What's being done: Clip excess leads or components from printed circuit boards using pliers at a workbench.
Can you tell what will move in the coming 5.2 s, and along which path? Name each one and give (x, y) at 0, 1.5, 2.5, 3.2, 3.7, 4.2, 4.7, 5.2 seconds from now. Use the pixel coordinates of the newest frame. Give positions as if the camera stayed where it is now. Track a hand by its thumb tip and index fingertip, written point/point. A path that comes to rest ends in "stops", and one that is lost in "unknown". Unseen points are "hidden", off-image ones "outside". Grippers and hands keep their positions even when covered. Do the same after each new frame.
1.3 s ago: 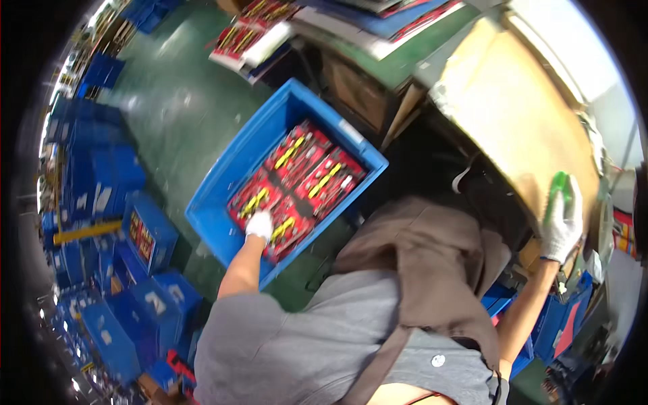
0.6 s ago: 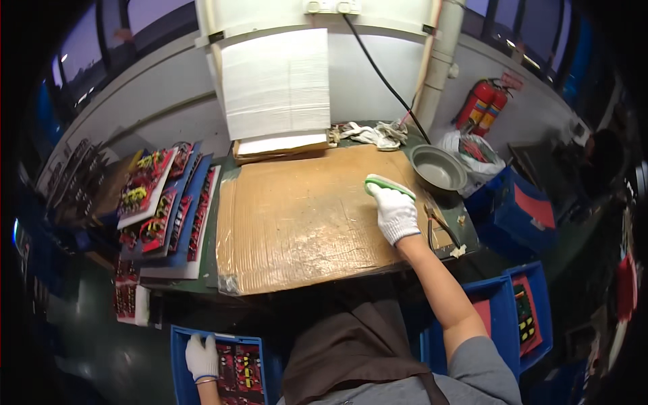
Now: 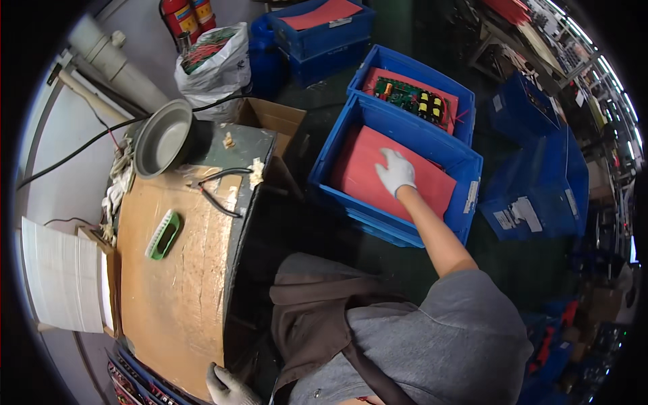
pink foam sheet: (395, 177) (395, 174) (210, 369) outside (329, 404) outside stops
left hand: (213, 371)/(211, 370) (236, 356)/(228, 353) outside outside outside (305, 396)/(305, 403) (268, 307)/(265, 311) (285, 292)/(283, 298)
right hand: (375, 165)/(381, 151) (383, 201)/(380, 193) (288, 332)/(270, 317) (297, 321)/(278, 324) (299, 327)/(281, 331) (291, 346)/(280, 338) (286, 334)/(276, 326) (301, 275)/(293, 264)

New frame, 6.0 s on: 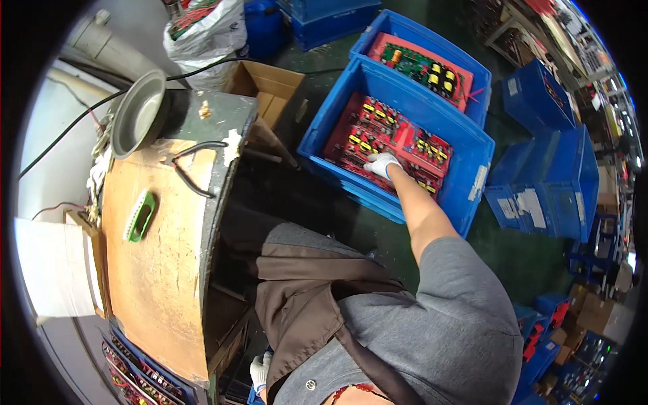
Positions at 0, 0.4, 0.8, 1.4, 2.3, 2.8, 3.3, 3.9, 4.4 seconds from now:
red circuit board: (364, 150) (373, 146) (324, 108) (146, 260) (148, 235) (149, 236) (172, 284) (174, 312) (171, 309)
black-handled cutting pliers: (189, 165) (189, 165) (189, 165) (189, 165) (144, 202) (135, 203) (164, 265) (212, 191) (276, 135)
left hand: (264, 353)/(263, 358) (251, 337)/(240, 331) (198, 307)/(168, 280) (102, 283)/(102, 265) (106, 256)/(105, 248) (109, 259)/(105, 250) (136, 310)/(110, 290) (139, 335)/(117, 313) (134, 333)/(117, 309)
right hand: (364, 168)/(371, 160) (386, 144)/(388, 140) (344, 114)/(332, 102) (164, 199)/(143, 163) (168, 204)/(115, 197) (161, 202)/(108, 201) (190, 296)/(175, 286) (228, 222)/(215, 211) (290, 150)/(282, 129)

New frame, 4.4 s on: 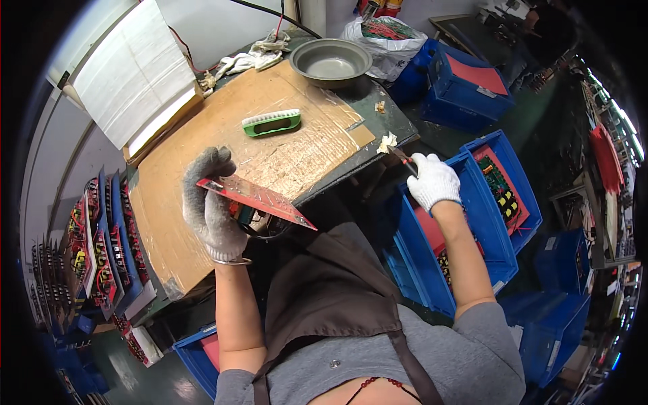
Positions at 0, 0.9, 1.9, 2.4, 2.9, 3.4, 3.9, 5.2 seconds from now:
red circuit board: (258, 202) (280, 182) (273, 183) (271, 203) (225, 229) (237, 235) (238, 237) (274, 215)
black-handled cutting pliers: (407, 162) (412, 151) (367, 205) (312, 184) (269, 226) (244, 221) (233, 214) (417, 158)
left hand: (209, 184)/(207, 153) (230, 166)/(227, 138) (227, 162)/(229, 136) (229, 185)/(225, 153) (170, 249)/(199, 224) (177, 246)/(200, 211) (180, 242)/(207, 208) (200, 222)/(223, 196)
right hand: (413, 177)/(414, 161) (417, 169)/(409, 136) (391, 213)/(360, 179) (342, 199)/(311, 155) (283, 246)/(265, 216) (263, 230)/(234, 204) (248, 213)/(218, 199) (421, 174)/(420, 151)

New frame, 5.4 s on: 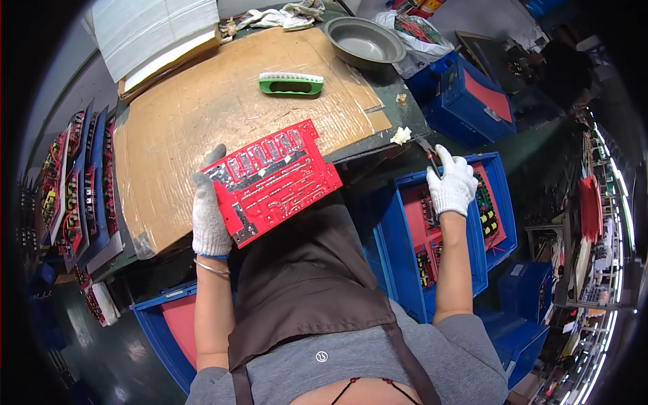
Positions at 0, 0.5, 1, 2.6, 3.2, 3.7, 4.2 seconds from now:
black-handled cutting pliers: (430, 156) (356, 164) (331, 156) (429, 149) (314, 173) (312, 167) (313, 166)
left hand: (190, 174)/(218, 152) (199, 172)/(228, 150) (201, 175)/(230, 153) (204, 167)/(233, 151) (203, 171)/(234, 151) stops
right hand: (427, 172)/(434, 149) (367, 179)/(361, 147) (348, 168)/(326, 141) (432, 169)/(436, 144) (333, 186)/(312, 154) (332, 178)/(305, 150) (331, 177)/(304, 149)

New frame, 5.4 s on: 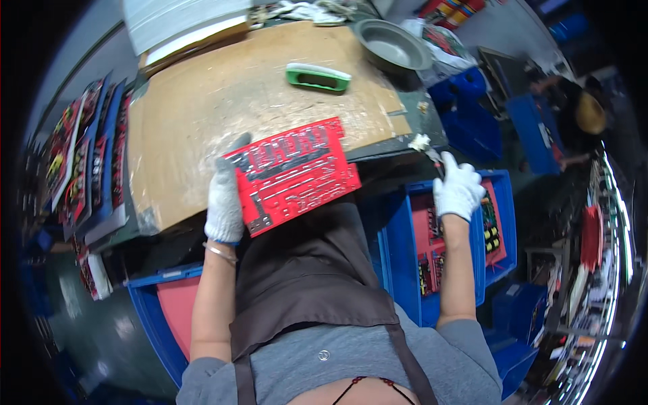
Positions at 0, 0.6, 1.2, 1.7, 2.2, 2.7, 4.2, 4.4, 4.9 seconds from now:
black-handled cutting pliers: (436, 163) (325, 160) (368, 138) (360, 176) (367, 164) (382, 184) (382, 205) stops
left hand: (219, 155)/(245, 140) (226, 150)/(260, 138) (227, 154)/(259, 138) (217, 152)/(255, 138) stops
right hand: (440, 182)/(447, 157) (345, 176)/(325, 142) (364, 160)/(373, 130) (366, 197)/(364, 163) (373, 185)/(376, 151) (388, 203)/(391, 171) (384, 221)/(389, 190) (386, 220)/(390, 190) (387, 217)/(386, 189)

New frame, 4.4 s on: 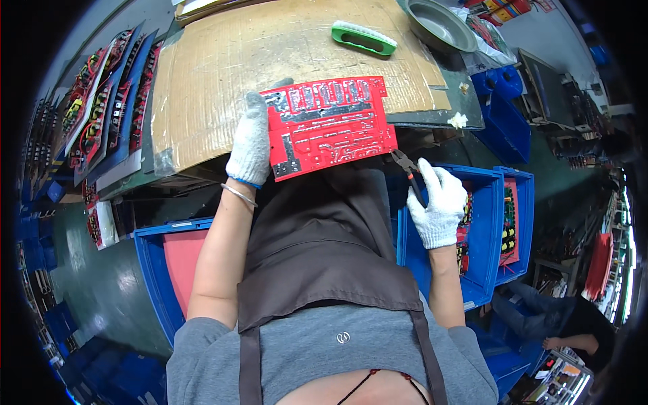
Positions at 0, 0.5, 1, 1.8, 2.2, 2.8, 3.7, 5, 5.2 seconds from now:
black-handled cutting pliers: (410, 175) (409, 171) (409, 176) (380, 182) (377, 187) (375, 185) (372, 184) (399, 123) (399, 118)
right hand: (412, 192)/(421, 161) (414, 189)/(418, 158) (410, 194)/(417, 163) (384, 205)/(391, 166) (380, 211)/(388, 170) (378, 213)/(387, 169) (375, 207)/(384, 169) (400, 145)/(408, 113) (398, 140)/(407, 109)

